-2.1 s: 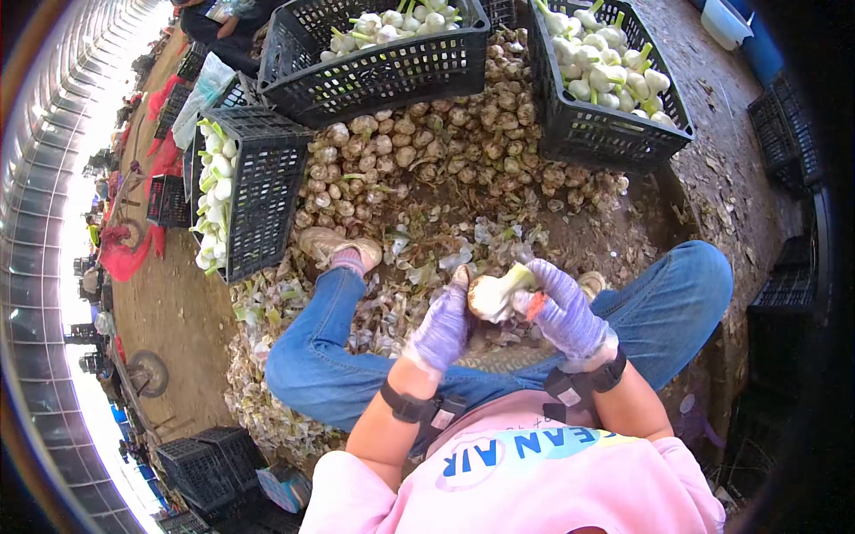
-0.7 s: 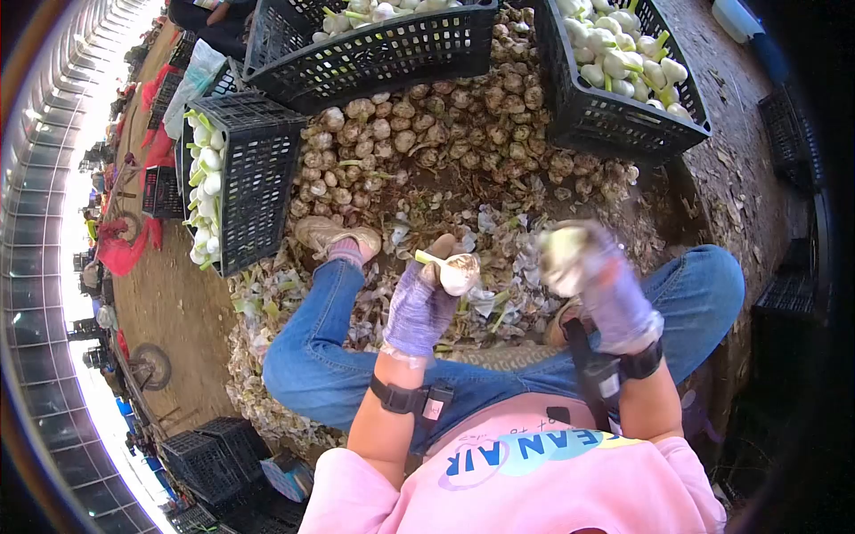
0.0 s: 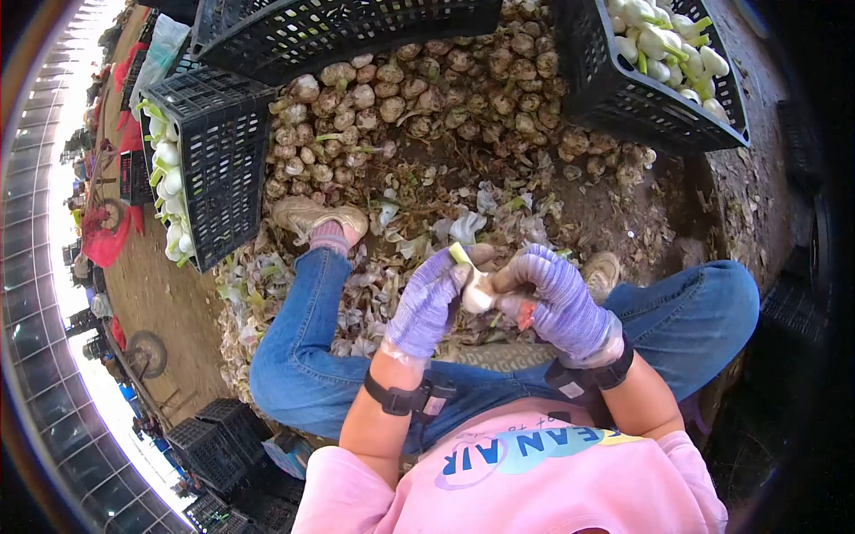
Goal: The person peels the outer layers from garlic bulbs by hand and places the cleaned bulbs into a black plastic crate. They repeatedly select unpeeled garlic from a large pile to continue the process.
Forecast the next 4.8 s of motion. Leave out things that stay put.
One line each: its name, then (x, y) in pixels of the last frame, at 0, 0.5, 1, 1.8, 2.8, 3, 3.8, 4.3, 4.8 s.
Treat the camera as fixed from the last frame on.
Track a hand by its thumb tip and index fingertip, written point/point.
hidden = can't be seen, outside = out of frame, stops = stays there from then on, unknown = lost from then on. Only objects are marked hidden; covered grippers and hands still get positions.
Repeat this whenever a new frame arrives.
small garlic bulb with green stem: (478, 292) (395, 190) (408, 169) (493, 375) (471, 370) (485, 342) (465, 391) (461, 341) (471, 342)
garlic bulb with green stem: hidden hidden (416, 145) (522, 348) (511, 339) (513, 338) (515, 384) (480, 293) (501, 305)
left hand: (464, 266)/(480, 249) (382, 162)/(384, 171) (405, 146)/(399, 146) (526, 371)/(517, 321) (498, 358)/(507, 307) (507, 326)/(501, 293) (492, 393)/(493, 358) (440, 298)/(455, 281) (457, 294)/(472, 275)
right hand: (504, 311)/(496, 284) (493, 301)/(492, 288) (516, 249)/(517, 231) (552, 343)/(542, 302) (607, 319)/(541, 305) (545, 351)/(533, 316) (559, 381)/(547, 361) (600, 370)/(614, 292) (610, 273)/(607, 266)

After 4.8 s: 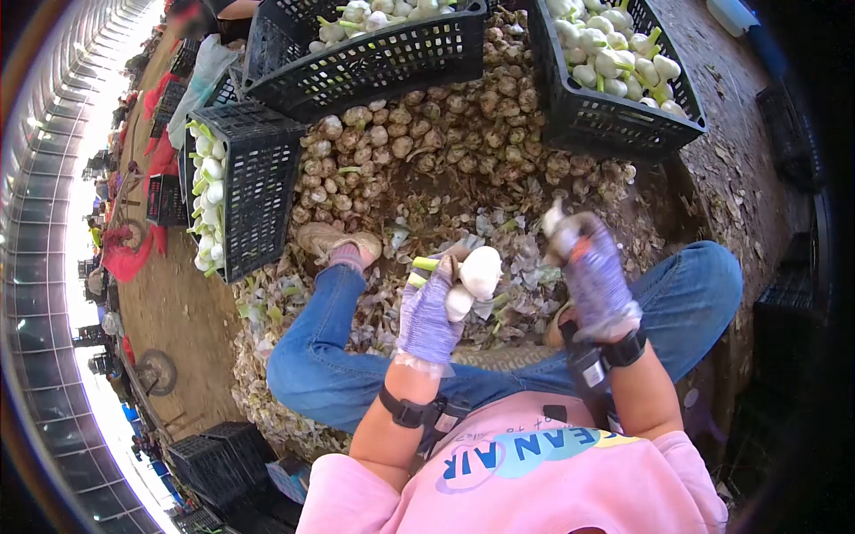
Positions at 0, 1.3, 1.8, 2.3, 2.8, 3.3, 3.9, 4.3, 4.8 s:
garlic bulb with green stem: hidden (446, 126) (519, 275) (483, 334) (515, 304) (501, 288) (505, 282) (515, 289) (442, 241)
left hand: (444, 259)/(457, 250) (458, 137)/(440, 131) (519, 301)/(501, 232) (488, 309)/(496, 273) (483, 269)/(496, 257) (485, 298)/(491, 250) (483, 294)/(468, 251) (501, 304)/(517, 292) (406, 250)/(417, 227)
right hand: (562, 231)/(561, 229) (525, 247)/(520, 242) (530, 262)/(519, 244) (518, 330)/(505, 309) (551, 286)/(516, 259) (563, 273)/(523, 262) (543, 300)/(546, 248) (525, 295)/(528, 276) (524, 316)/(522, 308)

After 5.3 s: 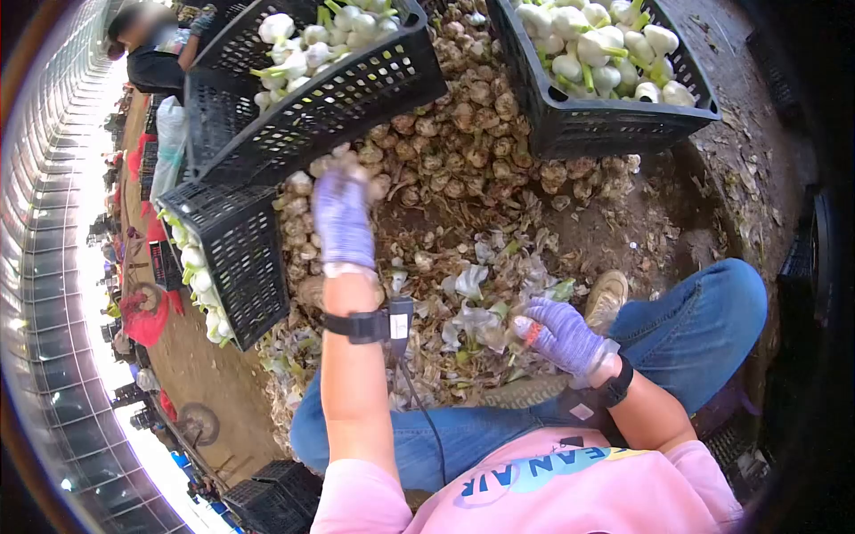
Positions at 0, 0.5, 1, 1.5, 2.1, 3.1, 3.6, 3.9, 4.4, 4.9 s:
garlic bulb with green stem: (277, 28) (299, 23) (321, 18) stops
garlic bulb with green stem: hidden (446, 255) (492, 390) (480, 406) (476, 403) (464, 301) hidden hidden hidden hidden
large garlic bulb with green stem: hidden hidden hidden hidden hidden hidden hidden (472, 151) (530, 300) (496, 366)
left hand: (363, 167)/(354, 156) (462, 266)/(437, 244) (517, 412)/(478, 366) (433, 375)/(485, 365) (480, 405)/(465, 360) (440, 315)/(439, 292) (472, 158)/(454, 144) (484, 159)/(464, 141) (548, 332)/(529, 269) (517, 390)/(488, 334)
right hand: (521, 332)/(516, 316) (521, 299)/(512, 287) (519, 379)/(508, 359) (517, 417)/(505, 391) (557, 410)/(510, 382) (547, 352)/(529, 351) (538, 293)/(536, 281) (545, 276)/(544, 255) (553, 296)/(547, 274) (527, 363)/(518, 348)

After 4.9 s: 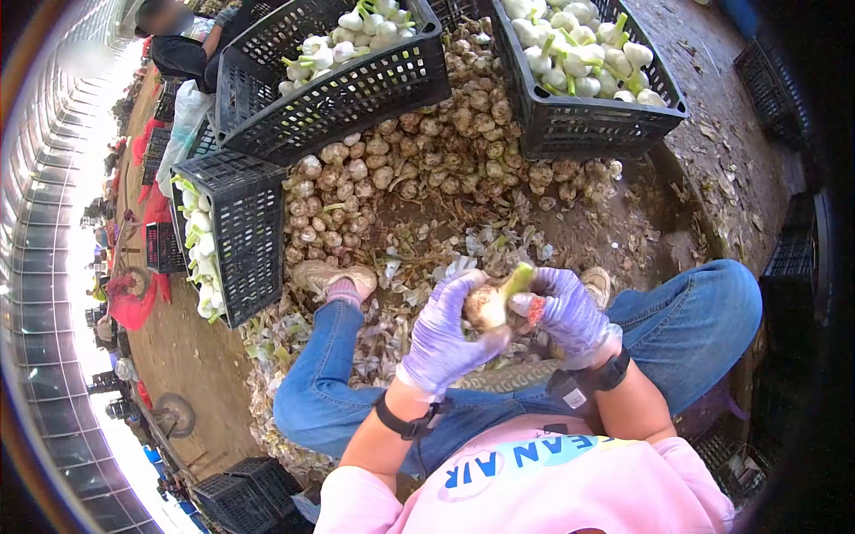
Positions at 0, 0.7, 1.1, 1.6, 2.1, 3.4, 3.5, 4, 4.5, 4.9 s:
large garlic bulb with green stem: (486, 308) (479, 310) (486, 313) (484, 292) (481, 270) (486, 229) (472, 172) (531, 32) stops
garlic bulb with green stem: hidden hidden hidden hidden hidden hidden hidden hidden (472, 170) (494, 241)
left hand: (506, 333)/(479, 279) (466, 310)/(478, 276) (467, 299)/(484, 283) (464, 313)/(462, 297) (444, 262)/(466, 256) (464, 224)/(458, 222) (460, 162)/(453, 156) (487, 151)/(483, 143) (491, 185)/(479, 165) (497, 249)/(483, 225)
right hand: (515, 302)/(506, 294) (513, 305)/(503, 296) (550, 290)/(511, 282) (586, 238)/(563, 228) (503, 300)/(514, 256) (543, 240)/(538, 237) (535, 246)/(531, 245) (533, 235)/(538, 231) (527, 246)/(527, 241) (517, 261)/(517, 239)

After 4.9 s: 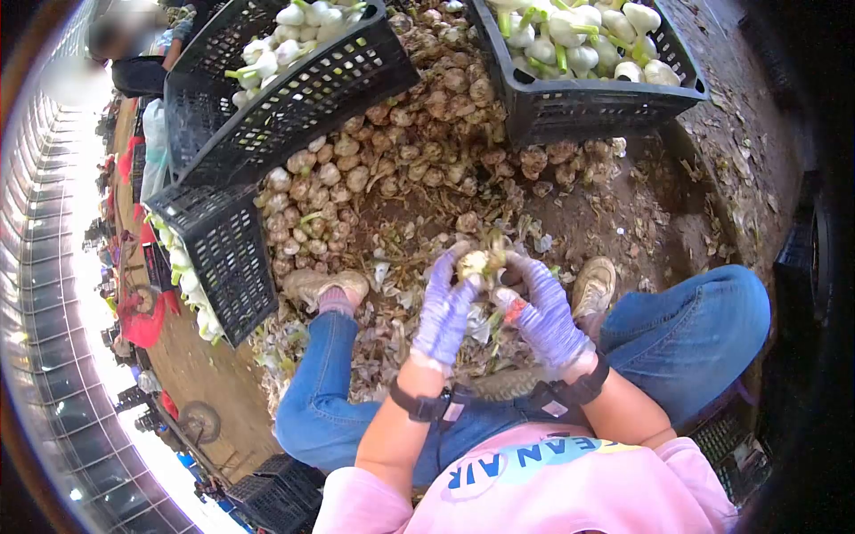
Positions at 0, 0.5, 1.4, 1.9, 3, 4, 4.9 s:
garlic bulb with green stem: (474, 268) (464, 352) (463, 327) (467, 335) (466, 337) (456, 333) (468, 104)
left hand: (478, 278)/(462, 244) (485, 369)/(460, 356) (458, 342)/(452, 289) (430, 330)/(461, 299) (462, 352)/(445, 308) (447, 344)/(429, 318) (398, 191)/(408, 141)
right hand: (500, 295)/(500, 266) (494, 341)/(484, 321) (491, 346)/(488, 308) (502, 341)/(494, 319) (507, 326)/(498, 320) (486, 360)/(487, 339) (513, 303)/(498, 294)

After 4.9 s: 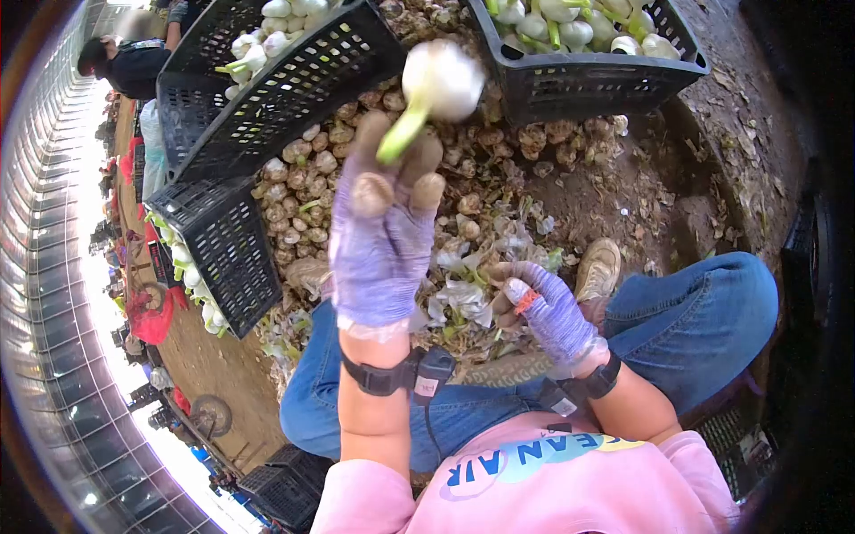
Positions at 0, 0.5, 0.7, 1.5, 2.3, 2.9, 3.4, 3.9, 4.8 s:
garlic bulb with green stem: (469, 204) (471, 201) (465, 195) (461, 352) (463, 343) (456, 333) (450, 330) (457, 338) (469, 337)
left hand: (371, 174)/(384, 123) (478, 202)/(462, 194) (472, 200)/(449, 189) (478, 390)/(448, 324) (470, 377)/(456, 314) (417, 329)/(454, 291) (456, 366)/(443, 293) (476, 385)/(453, 309) (452, 358)/(449, 337)
right hand: (509, 287)/(494, 278) (515, 259)/(515, 240) (512, 270)/(509, 246) (492, 351)/(485, 327) (494, 351)/(486, 322) (503, 347)/(472, 316) (528, 327)/(489, 299) (491, 346)/(486, 310) (502, 321)/(494, 314)

